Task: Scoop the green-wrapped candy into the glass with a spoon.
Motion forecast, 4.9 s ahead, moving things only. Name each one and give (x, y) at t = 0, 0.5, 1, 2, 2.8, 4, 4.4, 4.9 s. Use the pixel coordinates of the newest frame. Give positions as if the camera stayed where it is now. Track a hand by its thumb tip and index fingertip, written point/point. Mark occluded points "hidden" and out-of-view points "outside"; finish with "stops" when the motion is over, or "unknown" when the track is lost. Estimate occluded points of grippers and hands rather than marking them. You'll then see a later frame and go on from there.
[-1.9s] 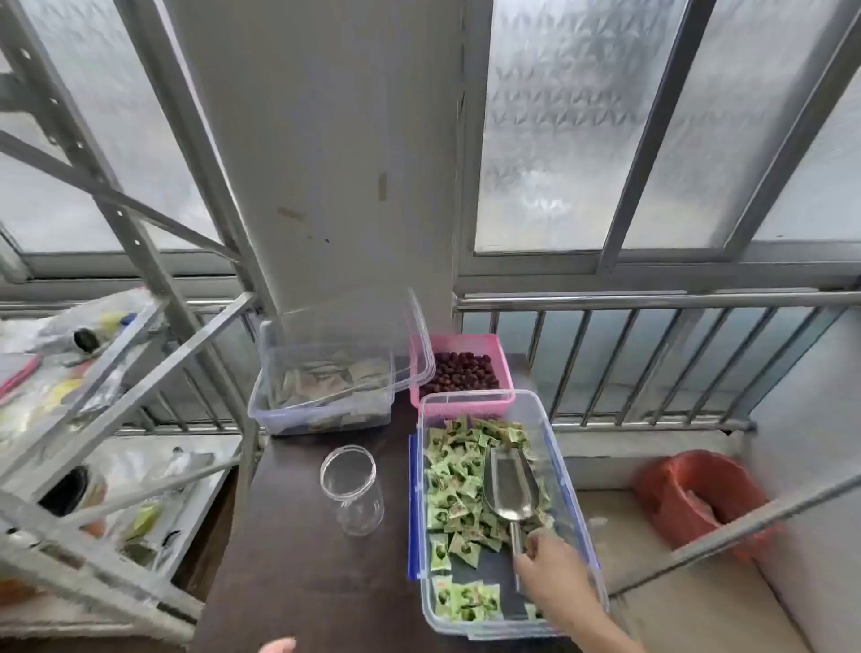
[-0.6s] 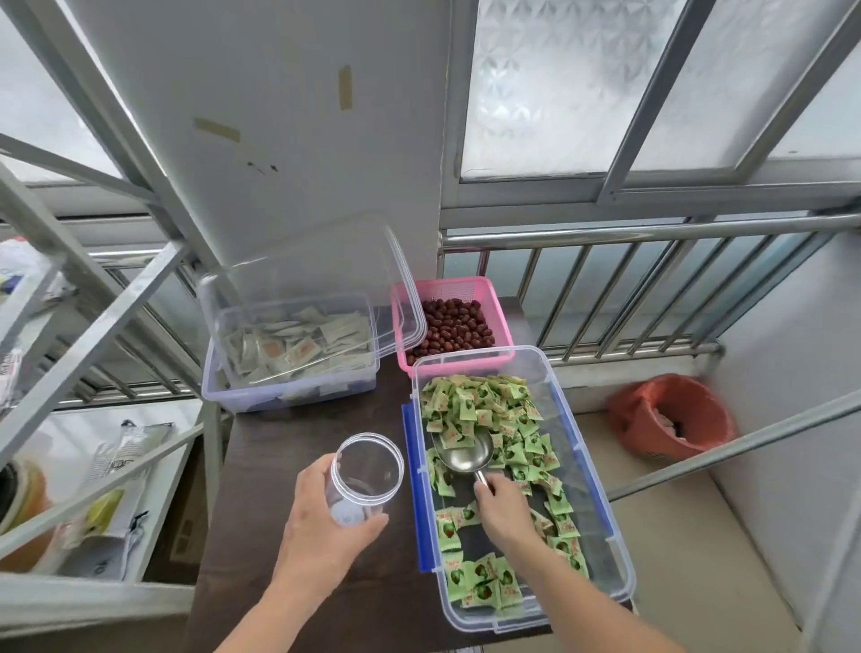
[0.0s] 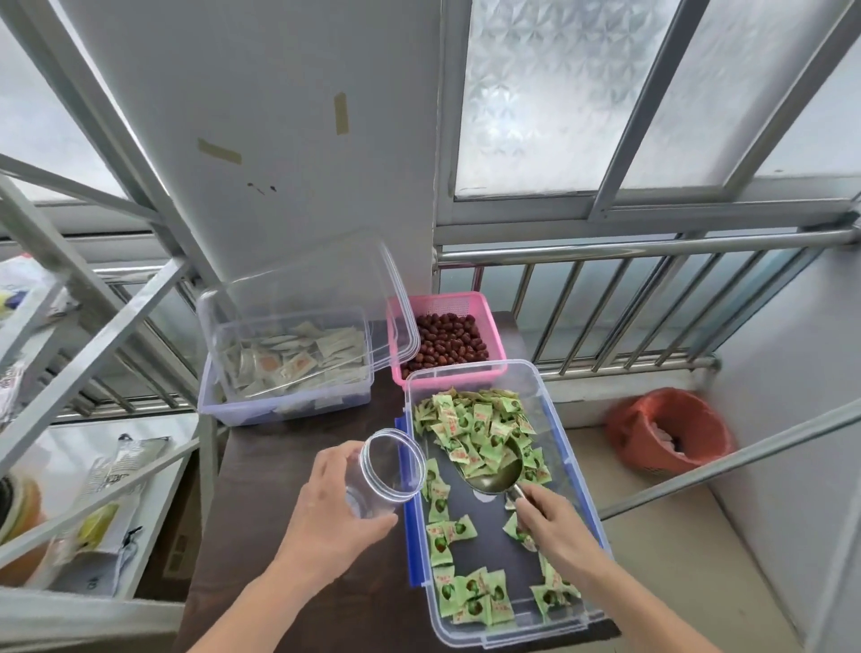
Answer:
metal scoop: (495, 470) (550, 455) (518, 439) (472, 437) (503, 432) (558, 464) (482, 535) (444, 436)
clear round jar: (385, 474) (447, 458) (439, 456) (367, 471) (387, 461) (388, 442) (342, 458) (324, 489)
scoopful of green-wrapped candies: (478, 448) (506, 449) (437, 460) (368, 482) (381, 472) hidden hidden hidden
scoopful of green-wrapped candies: hidden hidden hidden hidden (489, 417) (390, 444) (342, 459) (327, 488)
left hand: (396, 522)/(371, 453) (448, 502)/(431, 422) (455, 504)/(432, 425) (402, 524)/(356, 462) (413, 516)/(376, 445) (429, 494)/(380, 428) (381, 501)/(324, 445) (372, 537)/(306, 477)
right hand: (519, 502)/(530, 527) (600, 471)/(608, 492) (591, 416)/(630, 436) (479, 478)/(477, 491) (535, 481)/(545, 505) (625, 496)/(653, 539) (516, 555)/(532, 583) (457, 474)/(447, 493)

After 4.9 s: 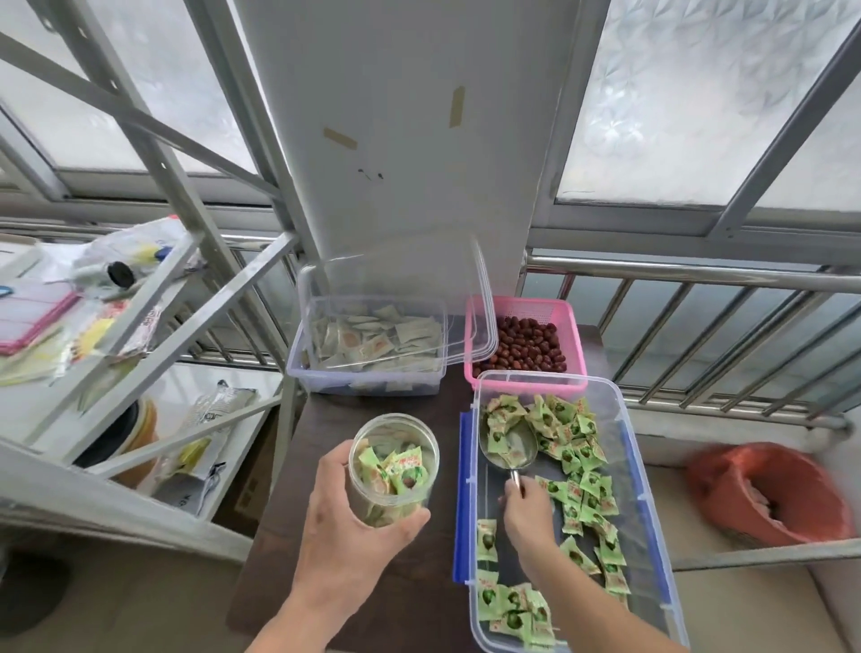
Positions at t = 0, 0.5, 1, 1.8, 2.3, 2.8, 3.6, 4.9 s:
metal scoop: (509, 443) (523, 453) (654, 459) (631, 470) (628, 472) (563, 569) (534, 445) (652, 432)
clear round jar: (390, 470) (417, 470) (485, 459) (523, 467) (520, 473) (409, 457) (415, 503) (532, 459)
scoopful of green-wrapped candies: (393, 470) (416, 471) (481, 466) hidden hidden hidden hidden hidden
scoopful of green-wrapped candies: (503, 431) (516, 439) (622, 445) (524, 464) (521, 465) (409, 451) (416, 496) hidden
scoopful of green-wrapped candies: hidden hidden hidden hidden hidden hidden (526, 434) (552, 447)
left hand: (428, 527)/(376, 455) (445, 532)/(402, 452) (494, 517)/(473, 434) (545, 530)/(528, 442) (541, 534)/(514, 446) (449, 515)/(397, 436) (447, 581)/(405, 481) (552, 518)/(525, 428)
right hand: (516, 485)/(503, 501) (532, 500)/(522, 521) (731, 516)/(737, 547) (757, 469)/(844, 526) (742, 488)/(816, 559) (582, 612)/(597, 642) (536, 489)/(528, 504) (777, 429)/(842, 457)

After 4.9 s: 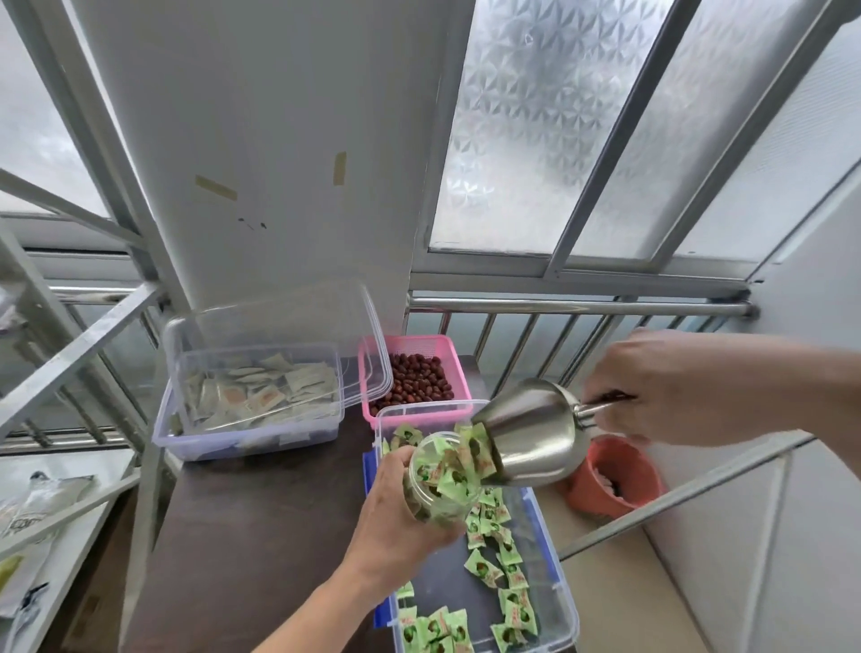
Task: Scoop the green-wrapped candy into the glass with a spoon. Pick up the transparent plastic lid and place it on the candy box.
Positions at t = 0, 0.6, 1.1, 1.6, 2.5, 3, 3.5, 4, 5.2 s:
metal scoop: (531, 432) (518, 434) (515, 430) (513, 408) (446, 503) stops
clear round jar: (441, 479) (442, 482) (436, 479) (366, 471) (299, 535) stops
transparent plastic lid: (277, 361) (277, 361) (277, 361) (277, 361) (277, 361) (325, 361) (385, 362) (460, 362) (447, 526)
scoopful of green-wrapped candies: (461, 459) (442, 468) (436, 466) (367, 461) (296, 517) stops
left hand: (464, 529)/(432, 453) (465, 532)/(434, 458) (462, 528)/(424, 455) (401, 523)/(359, 458) (330, 589)/(258, 530) unknown
right hand: (605, 413)/(641, 424) (588, 420)/(632, 441) (581, 419)/(629, 440) (560, 468)/(558, 486) (475, 506)/(476, 492) unknown

